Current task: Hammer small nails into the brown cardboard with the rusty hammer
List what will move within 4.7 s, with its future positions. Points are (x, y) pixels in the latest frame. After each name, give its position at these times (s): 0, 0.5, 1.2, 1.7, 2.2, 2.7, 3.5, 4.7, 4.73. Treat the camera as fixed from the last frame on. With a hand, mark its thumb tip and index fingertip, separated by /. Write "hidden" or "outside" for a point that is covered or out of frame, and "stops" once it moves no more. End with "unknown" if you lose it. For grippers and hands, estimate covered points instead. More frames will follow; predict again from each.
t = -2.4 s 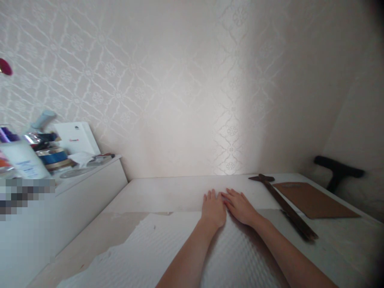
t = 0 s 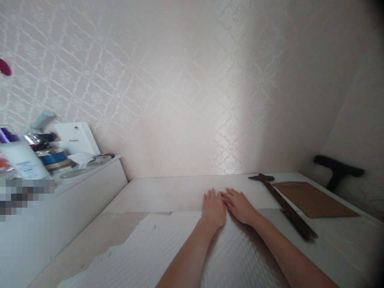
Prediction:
brown cardboard sheet: (314, 199) (314, 199) (314, 199) (314, 199) (314, 199) (314, 199) (314, 199) (307, 195) (307, 196)

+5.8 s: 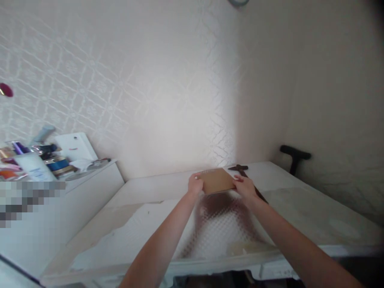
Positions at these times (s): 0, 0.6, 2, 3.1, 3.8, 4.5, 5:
brown cardboard sheet: (217, 181) (189, 199) stops
small silver nail: hidden (180, 188) (160, 180) hidden hidden (159, 181) (159, 181)
small silver nail: hidden (181, 188) (181, 188) (170, 179) (164, 181) (158, 183) (158, 183)
small silver nail: hidden (183, 187) (183, 187) (183, 187) (183, 187) (183, 185) (154, 186)
left hand: (203, 183)/(201, 175) (173, 191)/(175, 185) (162, 179)/(163, 179) (171, 180)/(172, 181) (167, 180)/(169, 180) (182, 184)/(185, 186) (153, 184)/(154, 185)

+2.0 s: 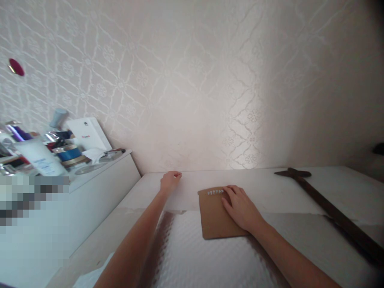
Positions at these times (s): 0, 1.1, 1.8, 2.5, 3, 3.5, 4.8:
small silver nail: (209, 194) (194, 179) (185, 181) (178, 183) stops
small silver nail: (211, 193) (211, 193) (211, 193) (211, 191) (173, 184) (174, 186) (175, 191)
left hand: (182, 176)/(183, 176) (194, 180)/(195, 181) (189, 179)/(190, 178) (209, 188)/(212, 190) (171, 181)/(172, 182) (173, 181)/(174, 181) (213, 190)/(212, 192)

